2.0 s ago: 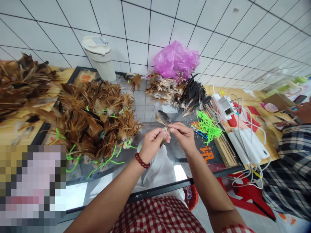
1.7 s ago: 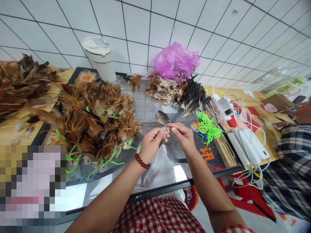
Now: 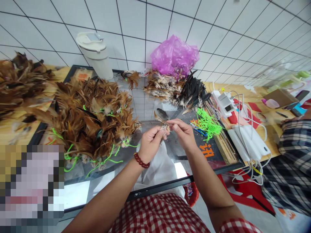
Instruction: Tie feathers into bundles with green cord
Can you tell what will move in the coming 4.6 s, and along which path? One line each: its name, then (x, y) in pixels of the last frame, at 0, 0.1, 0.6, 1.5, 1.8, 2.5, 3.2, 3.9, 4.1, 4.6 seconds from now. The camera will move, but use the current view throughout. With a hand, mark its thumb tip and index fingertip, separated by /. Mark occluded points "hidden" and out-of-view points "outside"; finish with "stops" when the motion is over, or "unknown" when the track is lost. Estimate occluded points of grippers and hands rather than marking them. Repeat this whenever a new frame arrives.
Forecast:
small bundle of brown feathers: (165, 130) (165, 130) (163, 132) (161, 131) (161, 131) (162, 130) (161, 134) (165, 134) (160, 134) (152, 132)
left hand: (166, 129)/(168, 135) (165, 129)/(168, 134) (166, 130)/(168, 135) (165, 128)/(163, 137) (164, 128)/(163, 137) (164, 129)/(164, 137) (166, 129)/(163, 137) (171, 133)/(169, 140) (164, 127)/(164, 134) (152, 120)/(154, 127)
right hand: (173, 127)/(167, 122) (172, 129)/(166, 122) (170, 130)/(168, 129) (167, 130)/(161, 123) (168, 131)/(161, 123) (166, 130)/(165, 130) (168, 132)/(161, 122) (168, 129)/(168, 133) (169, 125)/(168, 125) (167, 124)/(166, 125)

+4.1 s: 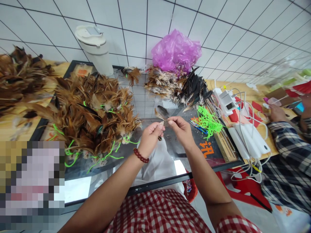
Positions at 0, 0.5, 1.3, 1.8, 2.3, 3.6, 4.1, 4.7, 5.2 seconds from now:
small bundle of brown feathers: (160, 131) (152, 129) (152, 128) (156, 130) (161, 132) (157, 127) (161, 128) stops
small tan feather: (158, 115) (158, 115) (160, 122) (163, 128) (164, 122) (163, 118) stops
left hand: (164, 124)/(164, 131) (153, 117)/(154, 124) (153, 117)/(153, 124) (158, 120)/(159, 127) (165, 125)/(165, 132) (160, 122)/(162, 126) (164, 128)/(166, 131) (165, 125)/(165, 133) (163, 125)/(162, 134)
right hand: (169, 122)/(168, 123) (168, 121)/(167, 122) (168, 123)/(166, 115) (170, 125)/(169, 126) (167, 125)/(166, 127) (167, 140)/(166, 139) (168, 132)/(166, 135) (167, 128)/(166, 125) (166, 128)/(165, 122)

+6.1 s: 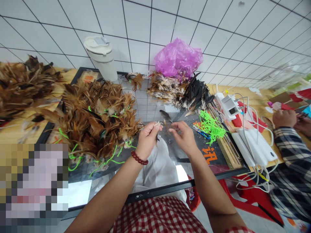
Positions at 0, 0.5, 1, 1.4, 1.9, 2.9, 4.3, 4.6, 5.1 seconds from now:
small bundle of brown feathers: (157, 131) (156, 135) (164, 135) (156, 135) (156, 136) (154, 135) (167, 142) (166, 146) (165, 143)
left hand: (160, 126)/(162, 131) (160, 124)/(160, 129) (169, 131)/(167, 139) (159, 124)/(159, 130) (158, 125)/(157, 129) (157, 124)/(157, 129) (174, 138)/(172, 146) (176, 143)/(172, 149) (173, 136)/(171, 142)
right hand: (171, 130)/(171, 126) (168, 132)/(168, 134) (172, 128)/(170, 130) (170, 132)/(171, 133) (162, 141)/(162, 141) (173, 140)/(172, 142) (173, 138)/(171, 130) (174, 143)/(170, 141) (170, 136)/(169, 136)

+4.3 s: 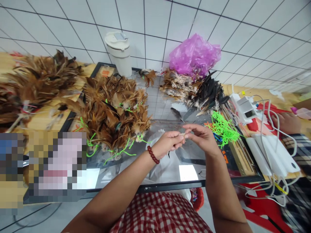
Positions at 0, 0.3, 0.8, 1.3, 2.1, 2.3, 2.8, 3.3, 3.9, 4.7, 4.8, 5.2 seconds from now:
small bundle of brown feathers: (178, 139) (176, 143) (175, 140) (181, 129) (176, 138) (177, 138) (177, 132) (186, 123) (180, 130) (180, 129) (182, 127) (184, 127)
left hand: (186, 136)/(183, 143) (188, 141)/(182, 147) (184, 133)/(181, 140) (181, 132)/(180, 138) (181, 127)/(181, 130) (183, 129)/(182, 134) (181, 130)/(178, 136) (178, 126)/(176, 130) (181, 130)/(185, 125) (177, 130)/(178, 134) (178, 131)/(178, 135) (180, 134)/(181, 120)
right hand: (184, 136)/(182, 128) (185, 141)/(180, 138) (181, 133)/(180, 134) (187, 126)/(188, 126) (180, 132)/(180, 133) (182, 130)/(182, 132) (179, 131)/(178, 123) (201, 119)/(200, 118) (180, 132)/(178, 132) (185, 126)/(184, 125) (191, 123)/(189, 122) (196, 125)/(194, 124)

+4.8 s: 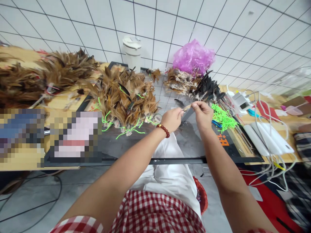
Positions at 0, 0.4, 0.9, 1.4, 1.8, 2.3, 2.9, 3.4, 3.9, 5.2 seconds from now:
small bundle of brown feathers: (186, 109) (188, 106) (186, 111) (184, 111) (181, 113) (179, 115) (176, 120) (177, 118) stops
left hand: (182, 112)/(183, 117) (186, 109)/(186, 98) (188, 111)/(189, 106) (186, 110)/(187, 116) (182, 112)/(182, 117) (186, 112)/(184, 117) (183, 107)/(181, 113) stops
right hand: (194, 104)/(193, 105) (199, 104)/(197, 105) (187, 110)/(183, 112) (186, 109)/(182, 111) (186, 108)/(183, 110) (185, 109)/(182, 108) (184, 111)/(179, 101) (185, 111)/(178, 102) (192, 106)/(186, 101) (211, 96)/(210, 94)

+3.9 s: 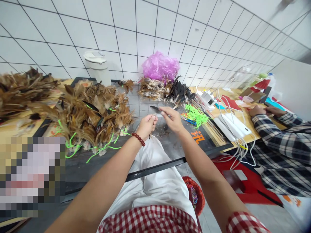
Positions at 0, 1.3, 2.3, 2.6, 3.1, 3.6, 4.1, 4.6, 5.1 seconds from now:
neon green cord: hidden (173, 110) (171, 118) (162, 121) (162, 127) (162, 116) (159, 118) (160, 124) (161, 122)
left hand: (157, 116)/(157, 121) (158, 114)/(157, 120) (157, 114)/(156, 120) (160, 117)/(159, 122) (161, 117)/(159, 122) (155, 114)/(154, 119) (149, 113)/(150, 117) (157, 117)/(156, 121) (157, 114)/(155, 119)
right hand: (164, 112)/(159, 108) (179, 100)/(179, 98) (173, 111)/(173, 110) (162, 112)/(161, 111) (157, 116)/(158, 117) (167, 107)/(167, 110) (165, 112)/(164, 113) (160, 120)/(158, 121) (160, 115)/(161, 118)

